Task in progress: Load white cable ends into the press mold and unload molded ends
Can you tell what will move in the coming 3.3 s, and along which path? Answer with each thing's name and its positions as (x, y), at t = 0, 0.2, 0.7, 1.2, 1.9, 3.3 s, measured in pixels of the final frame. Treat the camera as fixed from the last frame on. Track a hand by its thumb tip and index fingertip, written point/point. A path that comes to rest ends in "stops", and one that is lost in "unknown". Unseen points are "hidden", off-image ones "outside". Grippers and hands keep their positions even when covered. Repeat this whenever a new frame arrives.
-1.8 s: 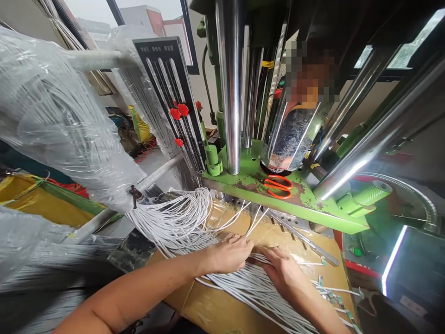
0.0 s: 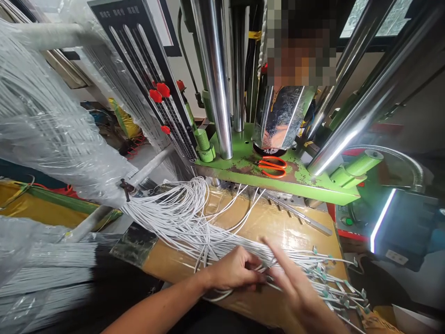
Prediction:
metal connector holder bar: (300, 215) (300, 215) (290, 212) (271, 236) (272, 234) (274, 235)
bunch of white cables: (221, 286) (222, 292) (223, 281) (230, 278) (230, 286) (228, 274)
left hand: (266, 283)/(262, 287) (270, 280)/(269, 278) (264, 259)/(263, 260) (263, 277)/(276, 276) (267, 251)/(270, 252) (264, 245)/(271, 232)
right hand: (273, 265)/(265, 240) (265, 259)/(256, 239) (309, 230)/(304, 226) (277, 260)/(277, 241) (271, 262)/(277, 240) (271, 259)/(276, 237)

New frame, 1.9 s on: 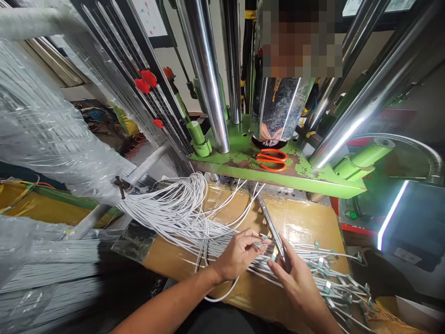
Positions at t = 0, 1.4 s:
bunch of white cables: (228, 282) (227, 270)
left hand: (266, 247)/(270, 248) (264, 241)/(271, 227)

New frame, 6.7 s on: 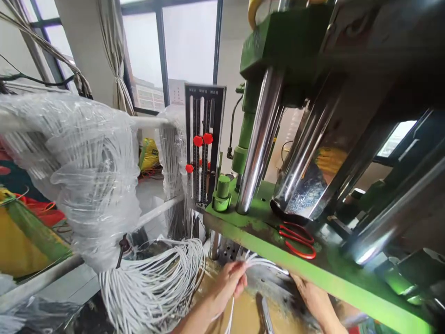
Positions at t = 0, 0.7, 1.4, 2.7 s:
metal connector holder bar: (267, 316) (267, 316) (267, 316) outside
bunch of white cables: (245, 265) outside outside hidden
left hand: (249, 262)/(252, 269) outside outside (241, 296)/(243, 276)

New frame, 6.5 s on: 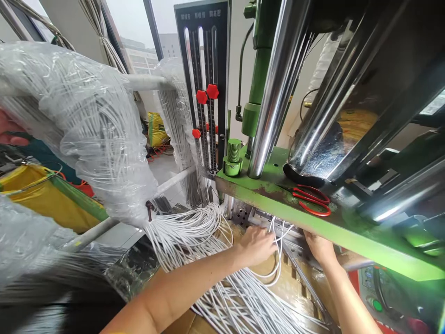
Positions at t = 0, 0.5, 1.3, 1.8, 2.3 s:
left hand: (277, 246)/(272, 242) (289, 231)/(290, 233) (281, 223)/(276, 226) (277, 221)/(276, 222) (279, 220)/(275, 220)
right hand: (301, 225)/(301, 216) (299, 219)/(303, 210) (298, 230)/(298, 233) (293, 227)/(290, 224) (286, 225)/(287, 226)

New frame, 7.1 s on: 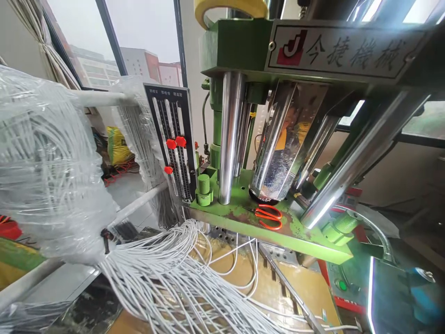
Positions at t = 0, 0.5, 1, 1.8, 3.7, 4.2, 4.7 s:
metal connector holder bar: (289, 286) (289, 286) (292, 291) (290, 274) stops
bunch of white cables: hidden hidden hidden hidden (236, 291) (233, 332) outside

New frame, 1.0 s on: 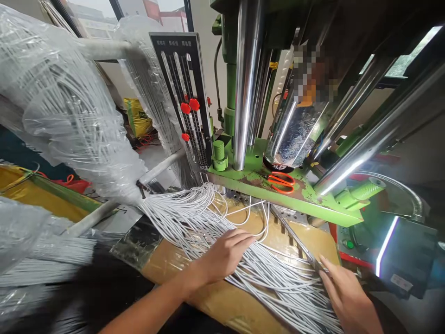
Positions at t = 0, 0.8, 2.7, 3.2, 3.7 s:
metal connector holder bar: (299, 243) (300, 230) stops
bunch of white cables: hidden hidden (249, 237) (246, 262) (243, 298)
left hand: (243, 252)/(257, 246) (244, 243)/(247, 246) (257, 246)/(261, 245) (261, 297)/(255, 298) (271, 308)/(269, 324)
right hand: (318, 271)/(315, 256) (290, 254)/(284, 239) (273, 252)/(267, 249) unknown

